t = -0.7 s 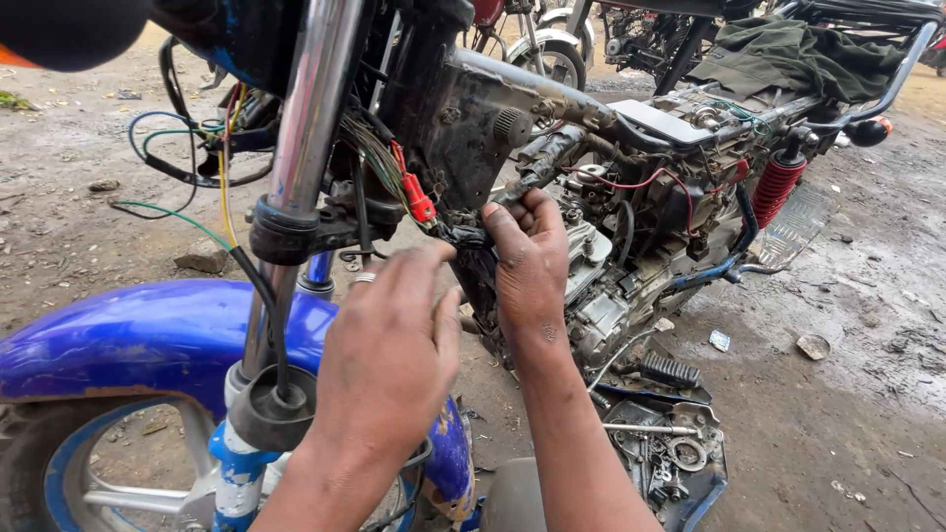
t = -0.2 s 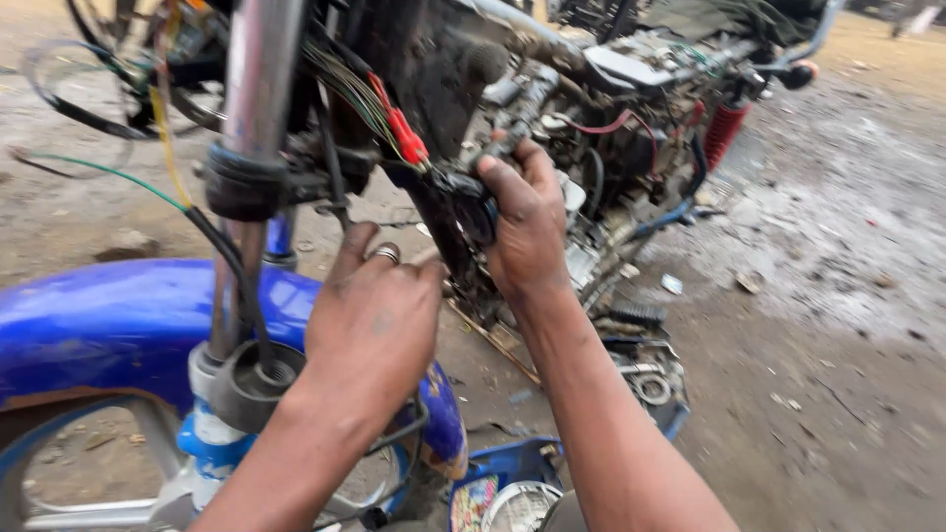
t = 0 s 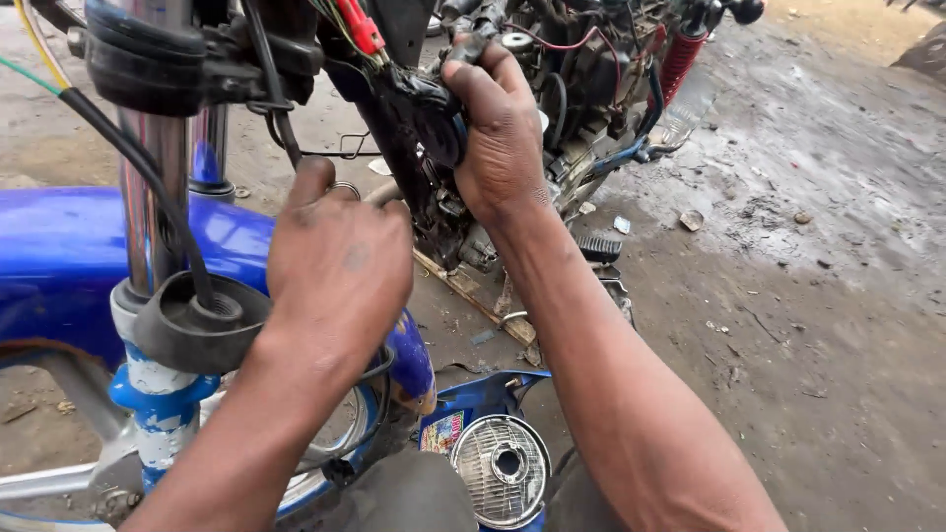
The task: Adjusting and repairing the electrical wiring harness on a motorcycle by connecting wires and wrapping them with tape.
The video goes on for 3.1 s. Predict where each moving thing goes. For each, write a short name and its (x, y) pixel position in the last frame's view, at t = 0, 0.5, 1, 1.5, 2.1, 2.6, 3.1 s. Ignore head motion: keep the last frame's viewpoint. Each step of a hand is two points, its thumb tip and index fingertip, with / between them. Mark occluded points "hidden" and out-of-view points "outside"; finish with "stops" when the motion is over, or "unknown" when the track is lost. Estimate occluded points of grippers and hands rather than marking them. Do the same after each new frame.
black taped wiring harness: (440, 92) (427, 80) (455, 68) outside outside outside (460, 8)
left hand: (367, 237)/(380, 261) (383, 226)/(384, 234) (475, 201)/(451, 198) (477, 39)/outside outside outside outside
right hand: (449, 68)/(458, 46) (434, 60)/(443, 34) (458, 35)/(467, 28) outside outside outside (468, 32)/(453, 2)

